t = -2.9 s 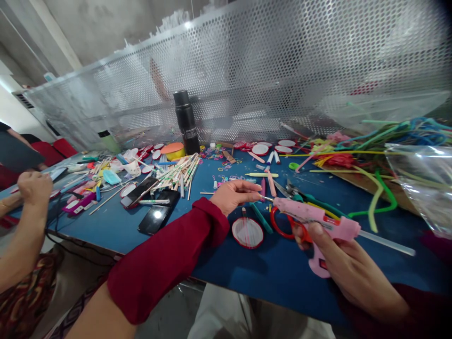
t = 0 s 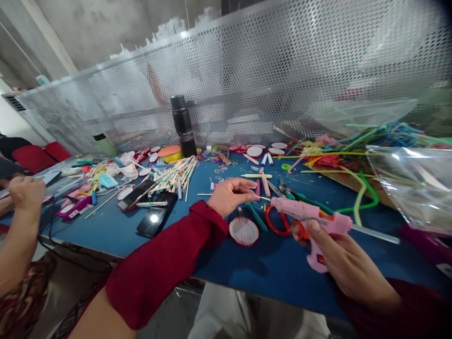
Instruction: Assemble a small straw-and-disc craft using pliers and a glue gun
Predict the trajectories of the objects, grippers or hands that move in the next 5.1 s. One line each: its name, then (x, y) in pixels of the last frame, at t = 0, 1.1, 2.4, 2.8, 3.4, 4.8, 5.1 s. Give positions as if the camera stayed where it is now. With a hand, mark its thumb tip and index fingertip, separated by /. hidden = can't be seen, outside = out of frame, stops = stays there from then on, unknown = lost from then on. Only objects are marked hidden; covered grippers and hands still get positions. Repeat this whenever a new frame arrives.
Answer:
pink hot glue gun: (313, 219) (312, 219) (338, 218) (340, 224) stops
white disc with red rim: (244, 231) (244, 231) (244, 231) (244, 231) (243, 229) (261, 218) (260, 218)
short white paper straw: (261, 197) (261, 197) (251, 188) stops
left hand: (262, 199)/(257, 187) (260, 198)/(256, 187) (255, 194)/(250, 183) (252, 189)/(246, 179) (249, 187)/(245, 176) (253, 186)/(248, 176) (254, 188)/(249, 178)
right hand: (306, 219)/(297, 238) (303, 219)/(297, 237) (352, 225)/(351, 218) (335, 232)/(343, 218) (242, 235)/(250, 220) (255, 224)/(269, 204) (254, 224)/(267, 205)

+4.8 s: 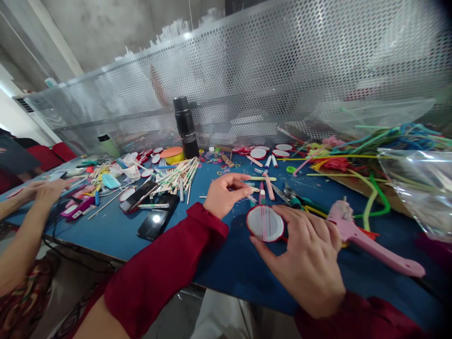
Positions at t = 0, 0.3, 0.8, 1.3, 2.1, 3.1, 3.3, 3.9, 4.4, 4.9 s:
left hand: (256, 190)/(251, 179) (257, 192)/(252, 181) (256, 193)/(254, 183) (256, 193)/(253, 184) (257, 194)/(254, 185) (258, 195)/(255, 186) (258, 194)/(255, 186) (259, 190)/(255, 192) stops

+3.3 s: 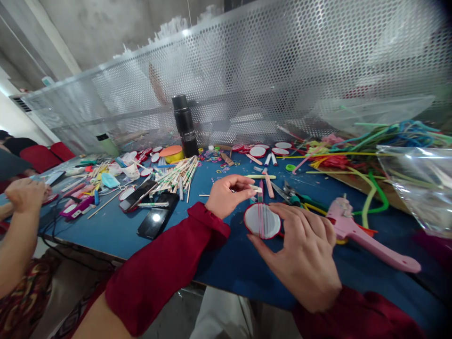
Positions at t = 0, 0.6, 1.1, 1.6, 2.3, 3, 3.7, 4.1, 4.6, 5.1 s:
white disc with red rim: (262, 221) (263, 220) (262, 220) (262, 221) (262, 221) (250, 238) stops
short white paper straw: (256, 188) (256, 189) (255, 188) (255, 189) (256, 189) (247, 186) stops
left hand: (258, 192)/(255, 184) (259, 187)/(255, 190) (260, 190)/(254, 192) (259, 190)/(254, 192) (258, 186)/(254, 191) (243, 174)/(242, 182) (238, 181)/(235, 185) (248, 191)/(244, 190) (245, 213)/(236, 207) (246, 203)/(233, 202)
right hand: (255, 227)/(269, 207) (255, 227)/(269, 208) (254, 227)/(269, 207) (254, 228)/(269, 208) (254, 228)/(269, 207) (246, 245)/(253, 226) (244, 247)/(251, 227) (289, 240)/(302, 218) (289, 242)/(299, 223) (267, 248)/(278, 230)

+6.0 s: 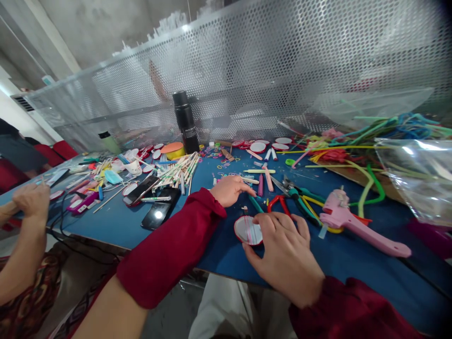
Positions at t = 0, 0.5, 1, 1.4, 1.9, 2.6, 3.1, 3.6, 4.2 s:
teal-handled pliers: (255, 202) (247, 205) (239, 206) (238, 206) (239, 206) (239, 206) (239, 206) (244, 207) (244, 207)
left hand: (241, 189)/(254, 196) (240, 199)/(244, 200) (238, 200)/(239, 200) (243, 198)/(241, 198) (247, 200)/(243, 200) (245, 201)/(243, 202) (246, 201)/(243, 202) (247, 190)/(246, 189) (269, 196)/(259, 198)
right hand: (250, 236)/(255, 224) (256, 232)/(264, 219) (249, 229)/(257, 218) (250, 229)/(256, 217) (250, 230)/(256, 216) (250, 229)/(255, 215) (251, 229)/(255, 215) (266, 228)/(276, 213) (338, 231)/(354, 216)

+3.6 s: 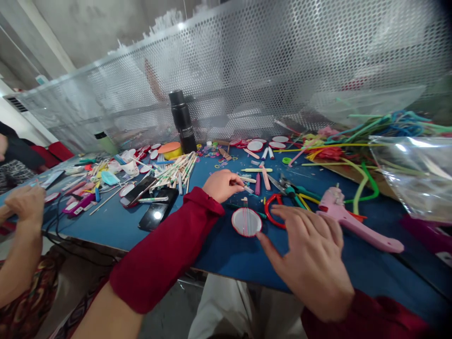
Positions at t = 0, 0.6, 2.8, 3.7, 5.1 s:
pink hot glue gun: (340, 214) (340, 214) (340, 213) (371, 203) (296, 212)
short white paper straw: (249, 180) hidden (248, 178) (247, 189) (250, 190)
left hand: (244, 189)/(243, 187) (267, 195)/(256, 196) (253, 170)/(252, 171) (251, 192)/(245, 187) (250, 194)/(245, 181)
right hand: (263, 226)/(273, 211) (333, 228)/(349, 213) (345, 232)/(348, 218) (342, 214)/(340, 217) (295, 215)/(283, 233)

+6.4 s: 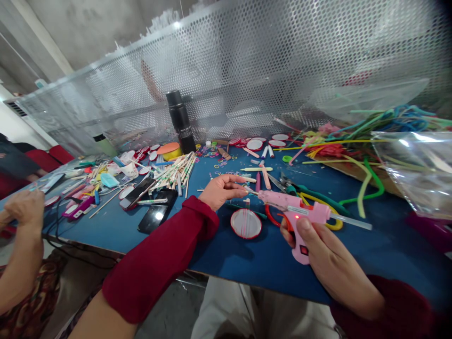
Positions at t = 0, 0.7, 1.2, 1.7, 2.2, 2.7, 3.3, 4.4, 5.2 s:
pink hot glue gun: (297, 212) (297, 212) (297, 214) (351, 210) (331, 206) (337, 211) stops
short white paper straw: (250, 190) (250, 191) (249, 191) (248, 189) (248, 189) (247, 189) (241, 179) (246, 178) (250, 179)
left hand: (250, 194)/(244, 182) (250, 194)/(244, 182) (249, 194)/(243, 182) (249, 190)/(244, 180) (247, 189)/(243, 180) (247, 187)/(244, 178) (242, 181)/(237, 172) (247, 183)/(246, 169) (246, 184)/(247, 170)
right hand: (297, 215)/(288, 239) (296, 216)/(287, 238) (296, 214)/(285, 237) (333, 224)/(334, 216) (334, 211)/(342, 210) (313, 212)/(311, 208) (245, 229)/(264, 218) (288, 211)/(285, 212) (277, 207)/(275, 206)

